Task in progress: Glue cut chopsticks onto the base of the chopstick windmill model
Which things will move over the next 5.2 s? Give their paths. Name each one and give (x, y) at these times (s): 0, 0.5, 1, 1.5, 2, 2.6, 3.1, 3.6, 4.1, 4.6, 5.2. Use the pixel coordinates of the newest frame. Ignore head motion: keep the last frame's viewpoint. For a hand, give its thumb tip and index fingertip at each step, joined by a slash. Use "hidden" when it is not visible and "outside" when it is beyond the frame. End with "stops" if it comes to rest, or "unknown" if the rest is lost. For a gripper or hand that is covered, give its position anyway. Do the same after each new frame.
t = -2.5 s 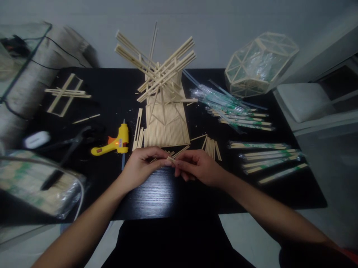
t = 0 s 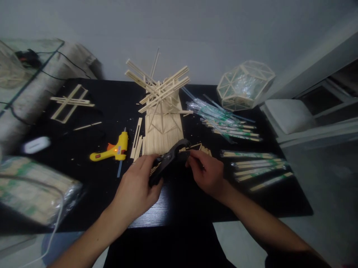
left hand: (156, 175)/(162, 158) (159, 176)/(161, 169) (158, 174)/(160, 173) (158, 172)/(159, 171) (160, 177)/(164, 168) (162, 179)/(165, 177) (159, 175)/(164, 164) (156, 179)/(163, 164) (155, 179)/(160, 166) (155, 179)/(159, 171) (154, 179)/(159, 169)
right hand: (188, 156)/(182, 156) (189, 155)/(182, 155) (189, 154)/(183, 156) (189, 154)/(183, 154) (188, 157)/(180, 155) (189, 157)/(180, 153) (186, 154)/(183, 156) (180, 158)/(180, 164) stops

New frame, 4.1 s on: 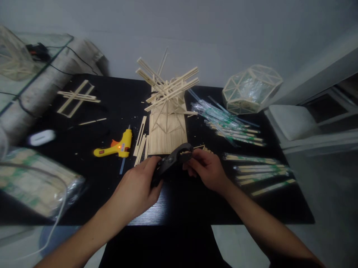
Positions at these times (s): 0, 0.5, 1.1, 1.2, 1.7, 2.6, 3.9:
black cutting pliers: (172, 162) (172, 162) (172, 162) (172, 162) (172, 162) (170, 168) (171, 170)
single cut chopstick piece: (186, 153) (186, 154) (185, 155) (185, 155) (186, 155) (187, 164) (187, 171)
left hand: (158, 178)/(163, 165) (158, 178)/(162, 170) (157, 178)/(162, 168) (157, 178)/(161, 170) (157, 176)/(159, 173) (154, 178)/(167, 166) (153, 178)/(158, 178)
right hand: (184, 157)/(184, 163) (186, 157)/(185, 164) (185, 159)/(185, 164) (185, 158)/(185, 164) (185, 157)/(185, 162) (186, 169)/(187, 177) (186, 174)/(187, 181)

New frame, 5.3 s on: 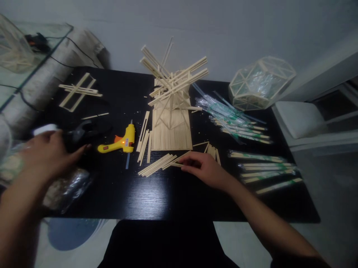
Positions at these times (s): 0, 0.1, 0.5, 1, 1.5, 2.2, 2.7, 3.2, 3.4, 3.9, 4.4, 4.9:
single cut chopstick piece: (177, 165) (176, 171) (178, 172) (178, 180) hidden hidden hidden hidden hidden hidden hidden hidden
bunch of cut chopsticks: (158, 165) (158, 165) (158, 165) (165, 172) (170, 175) (172, 172) stops
left hand: (88, 141)/(65, 133) (84, 143)/(63, 134) (142, 164)/(146, 160) (167, 164)/(165, 160) (167, 166)/(171, 165) (166, 163)/(171, 159) (170, 163)/(162, 170) (166, 164)/(155, 175) (165, 170)/(155, 178) (137, 141)/(135, 146) (146, 167)/(152, 129) (151, 163)/(152, 131)
right hand: (181, 168)/(178, 165) (182, 171)/(180, 170) (185, 160)/(182, 160) (179, 165)/(174, 162) (175, 167)/(172, 164) (177, 162)/(173, 159) (228, 129)/(223, 125) (234, 133)/(231, 127) (239, 133)/(233, 125) (236, 132)/(234, 123) (185, 154)/(180, 149) (187, 154)/(182, 151)

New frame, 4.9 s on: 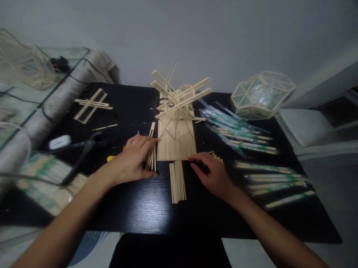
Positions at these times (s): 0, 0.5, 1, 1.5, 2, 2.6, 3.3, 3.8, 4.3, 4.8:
yellow hot glue gun: (124, 151) (124, 151) (124, 151) (124, 151) (124, 151) (124, 151) (124, 151) (124, 151) (124, 151) (132, 151)
bunch of cut chopsticks: (177, 182) (180, 180) (197, 182) (199, 166) stops
pair of cut chopsticks: (153, 158) (165, 182) (175, 181) stops
left hand: (157, 174)/(158, 142) (167, 200)/(170, 168) (178, 207)/(180, 168) (172, 199)/(177, 172) (173, 198)/(178, 172) (172, 199)/(177, 172) (174, 199)/(177, 172) (171, 195)/(179, 172) (170, 193)/(176, 173) (123, 159)/(128, 145)
right hand: (192, 164)/(188, 162) (175, 195)/(172, 189) (180, 182)/(178, 182) (178, 188)/(173, 182) (177, 188)/(172, 181) (177, 188)/(173, 181) (177, 189)/(173, 179) (177, 188)/(172, 184) stops

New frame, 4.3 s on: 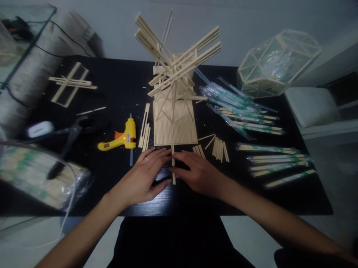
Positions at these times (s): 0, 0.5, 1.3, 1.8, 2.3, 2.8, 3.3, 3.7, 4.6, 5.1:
yellow hot glue gun: (124, 138) (125, 137) (145, 153) (150, 154) (150, 153) (148, 154) (151, 153) (151, 153) (151, 156) (151, 159)
left hand: (169, 178)/(175, 158) (116, 145)/(120, 131) (150, 159)/(148, 159) (155, 159)/(147, 164) (156, 158)/(147, 163) (155, 158)/(147, 163) (156, 159)/(149, 162) (157, 158)/(149, 163) (156, 161)/(150, 168) (157, 164)/(151, 169)

